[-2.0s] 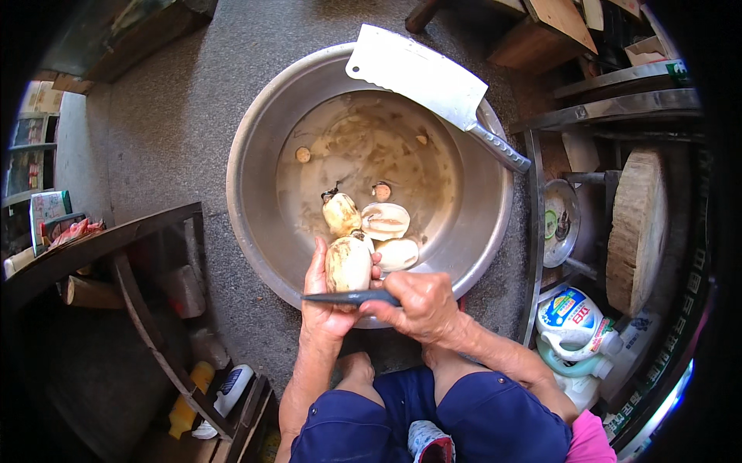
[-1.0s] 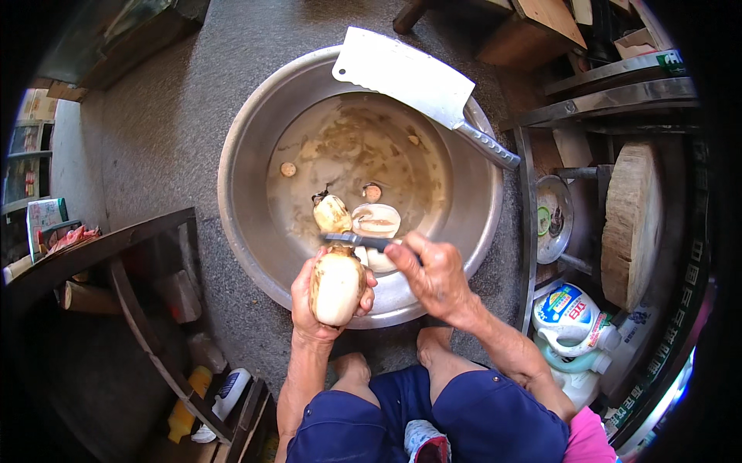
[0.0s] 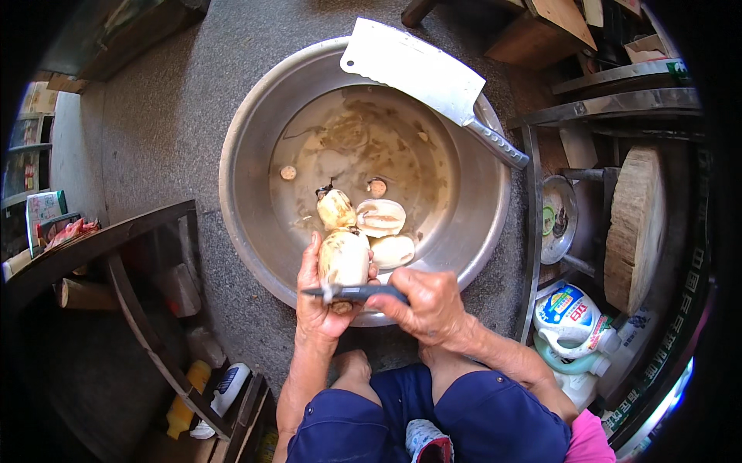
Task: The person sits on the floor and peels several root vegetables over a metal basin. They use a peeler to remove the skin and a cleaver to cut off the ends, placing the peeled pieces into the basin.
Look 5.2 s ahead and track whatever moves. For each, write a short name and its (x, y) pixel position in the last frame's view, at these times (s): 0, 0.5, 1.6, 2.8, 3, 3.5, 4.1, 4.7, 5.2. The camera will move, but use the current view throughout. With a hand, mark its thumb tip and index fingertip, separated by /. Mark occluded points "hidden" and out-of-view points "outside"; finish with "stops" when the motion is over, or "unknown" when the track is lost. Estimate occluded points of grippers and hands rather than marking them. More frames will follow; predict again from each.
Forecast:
partly peeled lotus root: (343, 269) (345, 281) (342, 271) (339, 270) (339, 276) (336, 288) (345, 282) (342, 288) (346, 291)
dark-handled peeler: (357, 293) (374, 224) (367, 274) (347, 295) (353, 278) (353, 290) (380, 244) (390, 213) (369, 234)
left hand: (309, 234)/(354, 235) (311, 240)/(362, 245) (305, 242)/(353, 241) (307, 244)/(350, 241) (302, 253)/(343, 251) (299, 252)/(336, 246) (304, 244)/(353, 242) (315, 250)/(356, 254) (312, 257)/(350, 253)
right hand: (366, 306)/(392, 289) (392, 237)/(406, 243) (375, 289)/(402, 282) (354, 310)/(375, 282) (358, 280)/(386, 269) (362, 300)/(400, 289) (393, 260)/(422, 267) (396, 232)/(424, 241) (375, 245)/(405, 247)

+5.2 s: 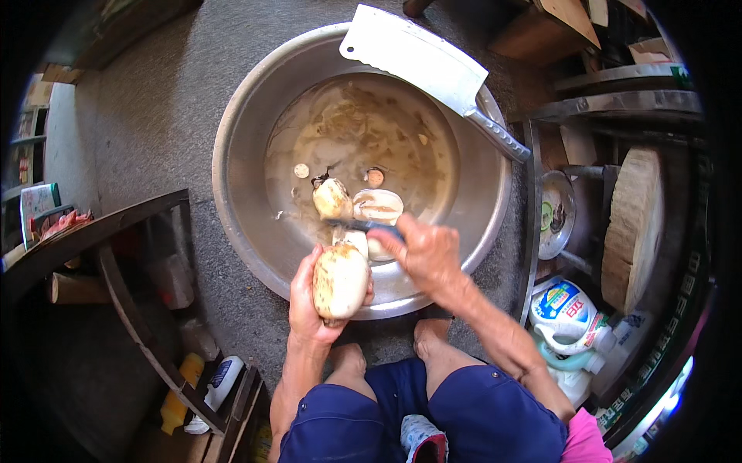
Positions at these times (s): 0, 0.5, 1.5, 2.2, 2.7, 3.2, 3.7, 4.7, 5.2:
partly peeled lotus root: (341, 284) (335, 285) (335, 276) (336, 266) (335, 274) (341, 281) (343, 285) (341, 278) (339, 287)
dark-handled peeler: (365, 226) (362, 247) (363, 266) (347, 286) (344, 291) (357, 228) (357, 226) (357, 268) (360, 267)
right hand: (371, 236)/(402, 240) (366, 264)/(400, 260) (371, 283)/(403, 275) (357, 301)/(385, 285) (353, 296)/(387, 284) (349, 287)/(379, 263) (358, 291)/(377, 275) (369, 282)/(396, 271) (376, 280)/(405, 274)

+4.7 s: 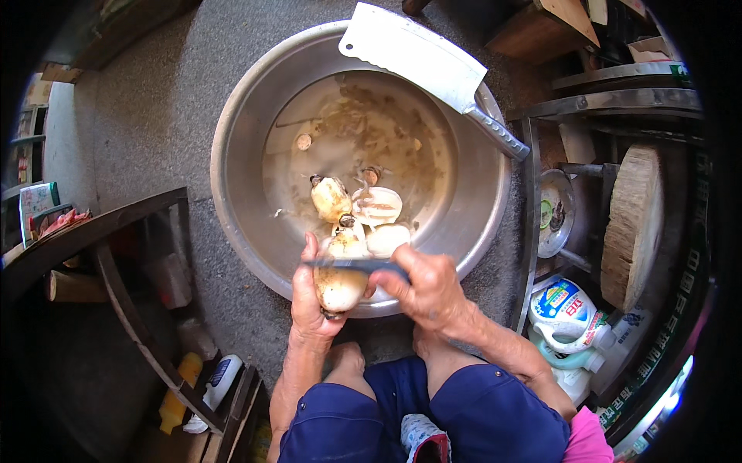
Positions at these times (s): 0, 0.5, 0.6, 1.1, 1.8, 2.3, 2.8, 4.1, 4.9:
dark-handled peeler: (357, 265) (360, 264) (357, 265) (346, 290) (382, 208) (351, 215) (365, 236) (378, 226) (365, 271)
right hand: (369, 279)/(397, 268) (376, 276)/(405, 271) (371, 272)/(402, 267) (358, 298)/(393, 281) (388, 229)/(415, 235) (348, 260)/(373, 241) (377, 266)/(402, 257) (385, 253)/(411, 250) (382, 284)/(408, 273)

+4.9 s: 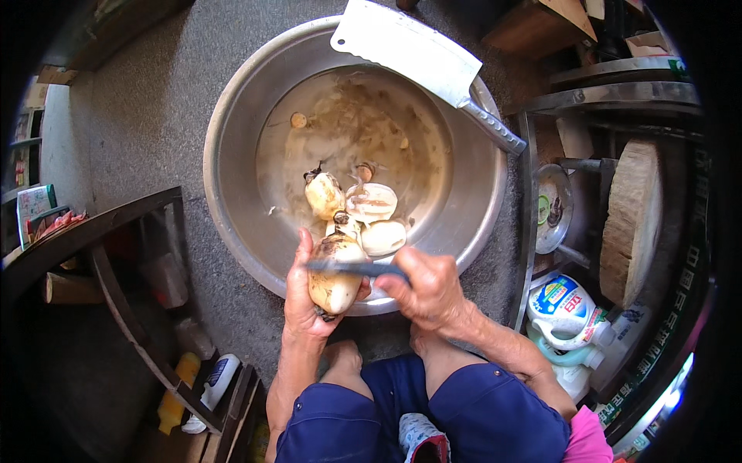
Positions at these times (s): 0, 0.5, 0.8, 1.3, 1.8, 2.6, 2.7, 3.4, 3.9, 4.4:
partly peeled lotus root: (336, 277) (332, 284) (326, 299) (323, 304) (328, 260) (331, 286) (338, 281) (334, 270) (326, 273) (340, 277)
dark-handled peeler: (359, 269) (354, 263) (385, 209) (361, 230) (354, 287) (363, 227) (377, 210) (352, 268) (372, 229) (380, 207)
left hand: (299, 231)/(348, 237) (295, 238)/(337, 240) (305, 247)/(349, 261) (304, 250)/(343, 262) (292, 232)/(344, 231) (304, 241)/(351, 249) (303, 236)/(353, 245) (296, 234)/(343, 236) stops
right hand: (376, 282)/(404, 270) (378, 275)/(399, 271) (404, 232)/(419, 247) (376, 253)/(396, 259) (368, 302)/(401, 282) (373, 249)/(401, 248) (384, 231)/(411, 238) (362, 284)/(396, 270) (377, 247)/(412, 245) (390, 234)/(417, 243)

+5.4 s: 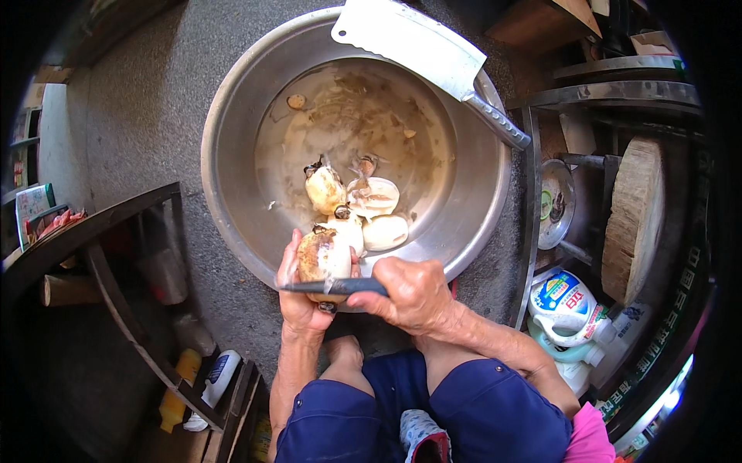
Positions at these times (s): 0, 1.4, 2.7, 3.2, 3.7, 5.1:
partly peeled lotus root: (325, 267) (342, 289) (334, 288) (345, 288) (344, 291) (344, 296)
dark-handled peeler: (339, 286) (379, 203) (368, 210) (362, 215) (369, 213) (368, 204)
left hand: (289, 230)/(331, 233) (304, 251)/(340, 247) (302, 244)/(335, 243) (309, 257)/(331, 249) (307, 261)/(329, 252) (311, 258)/(338, 254)
right hand: (352, 294)/(388, 277) (384, 254)/(382, 255) (406, 227)/(397, 266) (369, 279)/(371, 260) (374, 279)/(373, 274) (366, 283)/(371, 261)

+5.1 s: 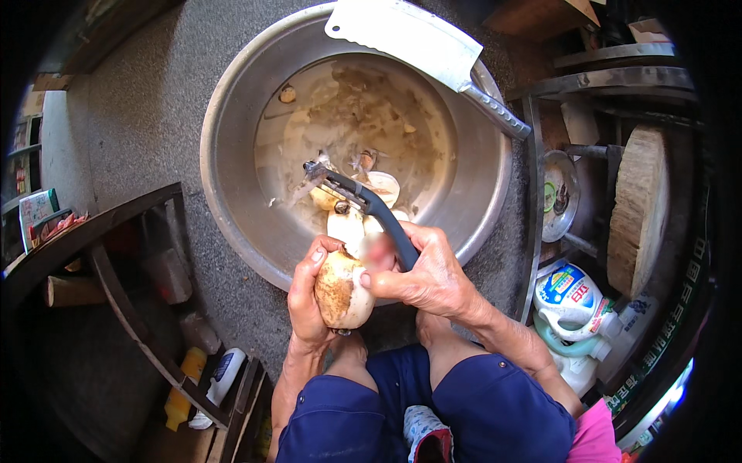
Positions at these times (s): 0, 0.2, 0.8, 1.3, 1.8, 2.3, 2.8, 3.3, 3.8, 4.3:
partly peeled lotus root: (343, 291) (347, 280) (333, 264) (326, 273) (290, 148) (289, 179) (319, 224) (329, 245) (329, 257) (325, 269)
dark-handled peeler: (365, 197) (372, 193) (347, 279) (345, 245) (411, 107) (411, 147) (327, 252) (375, 177) (366, 203) (346, 241)
left hand: (310, 252)/(337, 248) (308, 239)/(342, 236) (294, 235)/(340, 233) (292, 234)/(334, 234) (307, 147)/(284, 124) (259, 148)/(291, 153) (284, 195)/(333, 188) (295, 207)/(346, 207) (289, 217)/(343, 215) (285, 227)/(326, 221)
right hand: (364, 276)/(370, 255) (375, 255)/(381, 248) (359, 283)/(391, 267) (360, 258)/(391, 254) (417, 150)/(423, 142) (413, 165)/(424, 174) (337, 269)/(362, 246) (386, 198)/(405, 207) (371, 230)/(399, 220) (355, 262)/(388, 248)

